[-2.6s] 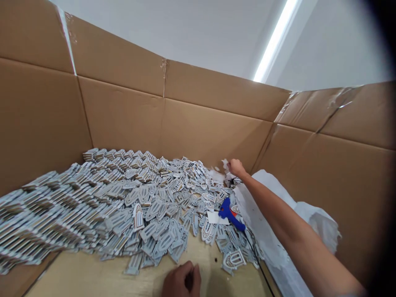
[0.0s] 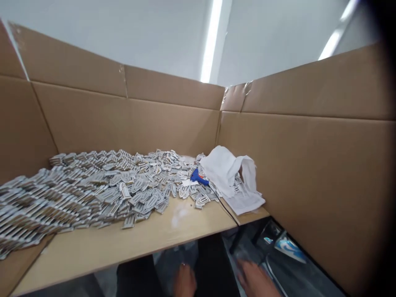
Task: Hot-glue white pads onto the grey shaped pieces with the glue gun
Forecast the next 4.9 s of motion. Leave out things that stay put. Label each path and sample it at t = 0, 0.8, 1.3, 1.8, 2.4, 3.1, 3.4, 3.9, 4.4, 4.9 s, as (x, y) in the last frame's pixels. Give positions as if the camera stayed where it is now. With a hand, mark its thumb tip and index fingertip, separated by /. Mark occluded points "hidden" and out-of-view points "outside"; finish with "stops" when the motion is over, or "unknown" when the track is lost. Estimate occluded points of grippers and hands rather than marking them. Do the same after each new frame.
blue hot glue gun: (197, 177) (196, 179) (197, 178) (203, 170) (205, 201) (203, 199) (197, 204) (196, 204) (199, 201) (189, 215)
grey arch-shaped piece: hidden hidden hidden hidden hidden (190, 216) (186, 219) (183, 220) (175, 213) (179, 219)
left hand: (188, 274)/(192, 275) (175, 219)/(172, 217) (174, 221)/(175, 215) (177, 224)/(175, 217) (177, 222)/(173, 219) (186, 221)/(182, 220) (186, 221)/(181, 221) (188, 223)/(184, 219) (179, 215)/(172, 208) (186, 219)/(181, 215)
right hand: (243, 279)/(236, 270) (200, 189)/(198, 179) (202, 183)/(200, 173) (210, 178)/(207, 172) (208, 207)/(207, 204) (192, 207)/(197, 207) (189, 213)/(191, 213) (186, 215)/(188, 215) (191, 207)/(192, 204) (188, 220)/(186, 217)

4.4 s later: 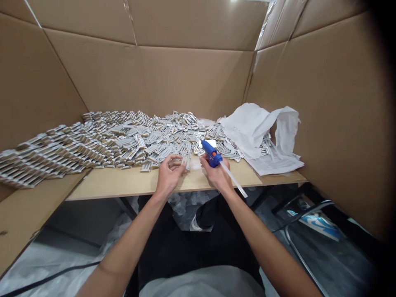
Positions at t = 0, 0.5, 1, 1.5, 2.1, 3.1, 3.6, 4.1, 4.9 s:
blue hot glue gun: (212, 153) (198, 163) (201, 163) (196, 166) (197, 164) (205, 156) (206, 156) (206, 156) (200, 170)
left hand: (188, 163)/(182, 158) (195, 166)/(191, 165) (194, 167)/(192, 167) (195, 167)/(194, 165) (192, 166)/(192, 164) (195, 169)/(195, 165) (195, 168)/(195, 166) (194, 167)/(192, 166) (194, 164)/(189, 165)
right hand: (202, 158)/(203, 157) (197, 167)/(195, 165) (197, 166)/(196, 164) (196, 168)/(194, 166) (193, 171)/(189, 164) (194, 166)/(199, 165) (194, 167)/(200, 165) (194, 165)/(199, 165) (195, 178)/(203, 177)

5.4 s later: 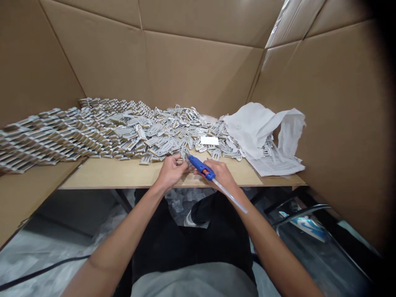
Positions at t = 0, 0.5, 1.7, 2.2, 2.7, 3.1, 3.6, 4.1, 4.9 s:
blue hot glue gun: (202, 167) (202, 167) (216, 155) (214, 159) (202, 169) (201, 169) (201, 169) (201, 169) (210, 161)
left hand: (196, 160)/(191, 162) (196, 160)/(192, 161) (193, 157)/(189, 156) (190, 156)/(184, 150) stops
right hand: (199, 173)/(205, 175) (201, 173)/(205, 175) (206, 158)/(213, 164) (204, 162)/(212, 167) (194, 175)/(205, 175) (194, 175)/(205, 175) (195, 174)/(206, 176) (195, 174)/(207, 176) (200, 166)/(211, 169)

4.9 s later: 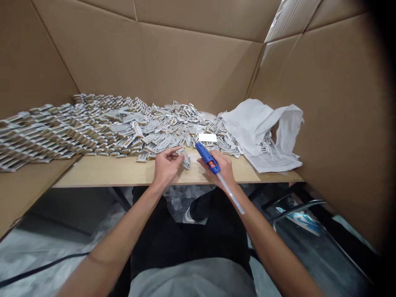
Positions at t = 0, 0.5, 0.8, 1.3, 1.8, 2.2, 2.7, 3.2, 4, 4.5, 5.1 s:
blue hot glue gun: (208, 158) (211, 155) (215, 151) (218, 147) (217, 147) (217, 148) (217, 146) (225, 145) (207, 147) (205, 149) (209, 150)
grey arch-shaped piece: (185, 159) (190, 155) (192, 157) (186, 149) (168, 141) (133, 128) hidden hidden hidden hidden hidden
grey arch-shaped piece: hidden hidden hidden hidden hidden hidden hidden hidden (186, 149) (189, 156) (190, 160)
left hand: (187, 154)/(183, 148) (193, 158)/(185, 146) (188, 151)/(186, 153) (185, 150)/(180, 151) (168, 139)/(161, 141) (132, 122)/(129, 124) (143, 119)/(141, 121) (197, 149)/(196, 148) (190, 146)/(188, 151) (189, 155)/(182, 162) (192, 155)/(191, 156)
right hand: (198, 163)/(209, 166) (198, 161)/(203, 158) (203, 157)/(208, 158) (206, 152)/(209, 155) (206, 152)/(209, 156) (207, 152)/(209, 155) (208, 152)/(210, 153) (215, 149)/(215, 151) (201, 160)/(207, 154) (203, 159)/(204, 155) (201, 155)/(201, 156)

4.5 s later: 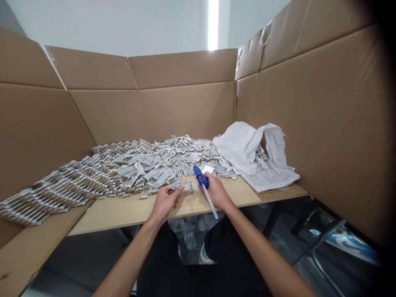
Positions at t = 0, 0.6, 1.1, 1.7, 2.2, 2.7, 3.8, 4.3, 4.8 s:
blue hot glue gun: (201, 177) (203, 179) (201, 183) (202, 180) (199, 181) (199, 182) (199, 181) (204, 188) (203, 189)
left hand: (185, 186)/(181, 193) (185, 187)/(187, 187) (192, 192)/(191, 192) (190, 190)/(186, 189) (187, 188)/(184, 182) (188, 189)/(185, 183) (189, 188)/(184, 187) stops
right hand: (201, 187)/(202, 183) (196, 185)/(197, 185) (195, 190)/(197, 189) (197, 186)/(199, 188) (195, 187)/(193, 184) (196, 188)/(193, 185) (190, 187)/(198, 185) (199, 192)/(203, 193) (197, 194)/(203, 196)

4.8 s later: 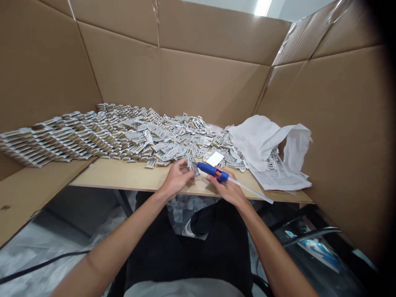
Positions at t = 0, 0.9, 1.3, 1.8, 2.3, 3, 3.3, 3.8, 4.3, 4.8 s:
blue hot glue gun: (213, 172) (211, 173) (208, 174) (227, 163) (217, 170) (213, 171) (212, 172) (212, 172) (216, 173) (227, 161)
grey arch-shaped piece: (192, 166) (191, 165) (189, 164) (185, 160) (189, 169) (190, 173) (190, 174) (190, 173) (190, 169) (163, 148)
left hand: (200, 170)/(195, 167) (196, 172)/(190, 168) (195, 170)/(188, 166) (193, 162)/(185, 163) (192, 165)/(184, 169) (194, 166)/(187, 171) (195, 167)/(188, 171) (194, 167)/(188, 171) (192, 167)/(188, 173) (166, 146)/(162, 145)
right hand: (207, 175)/(211, 179) (204, 178)/(213, 182) (202, 179)/(209, 180) (220, 164)/(217, 174) (212, 172)/(212, 181) (207, 174)/(214, 185) (207, 174)/(214, 185) (206, 175)/(214, 184) (207, 175)/(214, 180) (221, 160)/(218, 171)

